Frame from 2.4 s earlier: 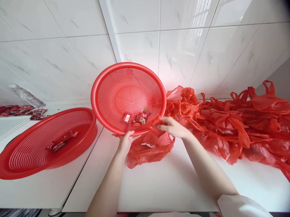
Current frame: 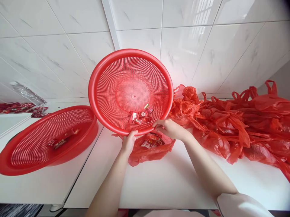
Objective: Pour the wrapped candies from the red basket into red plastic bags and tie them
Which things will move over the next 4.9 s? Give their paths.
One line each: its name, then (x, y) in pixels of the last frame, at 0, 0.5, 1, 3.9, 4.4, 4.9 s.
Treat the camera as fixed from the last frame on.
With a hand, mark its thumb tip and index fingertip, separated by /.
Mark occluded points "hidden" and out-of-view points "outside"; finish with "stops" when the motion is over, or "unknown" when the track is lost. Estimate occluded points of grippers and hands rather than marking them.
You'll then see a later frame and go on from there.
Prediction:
red perforated plastic basket: (131, 92) (135, 91) (139, 90) (149, 93) (128, 91) (131, 92)
bunch of wrapped candies: (141, 116) (148, 118) (144, 118) (147, 124) (150, 144) (150, 144)
right hand: (159, 129)/(153, 130) (155, 127)/(151, 121) (156, 126)/(152, 123) (150, 134)/(147, 126) (152, 134)/(148, 132) (154, 129)/(151, 131)

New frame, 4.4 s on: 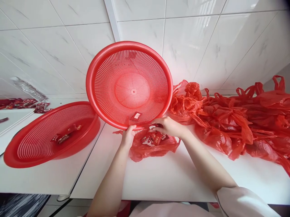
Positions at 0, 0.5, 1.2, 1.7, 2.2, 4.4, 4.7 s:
red perforated plastic basket: (130, 86) (133, 87) (136, 87) (133, 92) (166, 65) (51, 134) (51, 134)
red perforated plastic basket: (53, 134) (53, 134) (53, 134) (53, 134) (47, 135) (129, 105) (129, 105)
small handful of wrapped candies: (66, 134) (66, 134) (66, 134) (66, 134) (60, 136) (130, 104) (130, 104)
left hand: (136, 124)/(137, 121) (138, 125)/(136, 119) (139, 126)/(139, 123) (133, 124)/(134, 123) (96, 133)/(79, 134) (121, 128)/(120, 130) (138, 140)/(136, 138)
right hand: (154, 129)/(151, 128) (156, 124)/(153, 127) (155, 124)/(148, 121) (157, 120)/(154, 110) (183, 103)/(189, 98) (147, 138)/(144, 127) (176, 140)/(172, 126)

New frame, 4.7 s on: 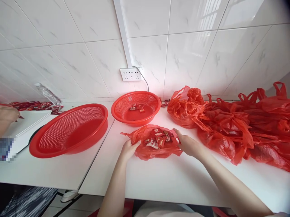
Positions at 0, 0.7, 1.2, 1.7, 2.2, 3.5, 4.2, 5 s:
red plastic bag: (156, 143) (158, 143) (156, 143) (159, 137) (157, 136) (154, 131) (154, 137) (161, 141)
left hand: (142, 141)/(141, 139) (130, 129)/(126, 127) (142, 138)/(141, 142) (153, 121)/(153, 121) (156, 129)/(153, 122) (144, 127)/(149, 124) (140, 124)/(144, 135) (163, 139)/(164, 133)
right hand: (179, 142)/(175, 129) (183, 114)/(181, 111) (170, 127)/(168, 129) (156, 125)/(154, 121) (155, 130)/(155, 130) unknown

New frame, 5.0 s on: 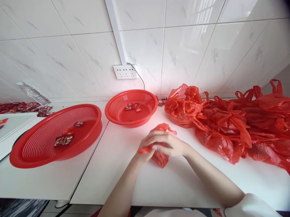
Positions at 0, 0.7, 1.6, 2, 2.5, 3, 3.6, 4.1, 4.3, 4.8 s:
red plastic bag: (159, 149) (158, 161) (153, 136) (159, 145) (156, 146) (148, 148) (154, 138) (154, 137) (155, 132) (153, 137)
left hand: (161, 142)/(162, 135) (155, 135)/(151, 151) (148, 130)/(152, 123) (154, 145)/(158, 134) (155, 140)/(156, 136) (147, 135)/(150, 137) (146, 130)/(147, 138) (138, 127)/(142, 127) (143, 127)/(144, 135) (143, 127)/(148, 130)
right hand: (155, 148)/(147, 149) (161, 134)/(159, 138) (161, 137)/(159, 139) (164, 139)/(156, 125) (160, 137)/(150, 123) (152, 140)/(146, 137) (162, 124)/(164, 122) (173, 123)/(173, 119) (177, 126)/(175, 128) (161, 144)/(157, 135)

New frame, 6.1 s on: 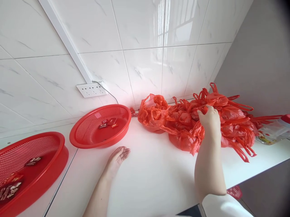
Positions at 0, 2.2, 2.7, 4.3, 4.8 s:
red perforated plastic basket: (101, 126) (101, 126) (101, 126) (101, 126) (107, 129)
red plastic bag: hidden (149, 102) (120, 119) (138, 164) (138, 179)
left hand: (125, 149)/(125, 149) (151, 116)/(142, 107) (104, 126)/(106, 125) (137, 167)/(137, 163) (89, 200)/(89, 189)
right hand: (199, 110)/(206, 105) (163, 99)/(157, 101) (148, 122)/(146, 118) (142, 150)/(143, 154) (119, 142)/(118, 143)

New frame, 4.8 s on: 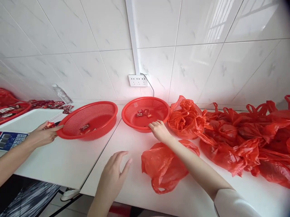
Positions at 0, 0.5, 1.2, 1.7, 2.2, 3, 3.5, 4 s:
red perforated plastic basket: (145, 114) (146, 116) (146, 117) (147, 115) (152, 115) stops
red plastic bag: (167, 164) (160, 160) (159, 173) (162, 173) (169, 178) (169, 176) (166, 171) hidden
small handful of wrapped candies: (144, 113) (145, 115) (145, 113) (143, 128) (149, 131) (157, 131) (160, 146) hidden
left hand: (130, 160)/(130, 153) (139, 164)/(142, 152) (139, 137)/(138, 140) (142, 139)/(142, 137) (146, 137)/(148, 135) (145, 132)/(145, 130) (147, 142)/(142, 131) (141, 124)/(142, 126)
right hand: (152, 128)/(150, 128) (147, 135)/(147, 128) (147, 111)/(150, 106) (138, 128)/(134, 121) (144, 137)/(143, 128) (155, 137)/(152, 133) (158, 153)/(156, 148) unknown

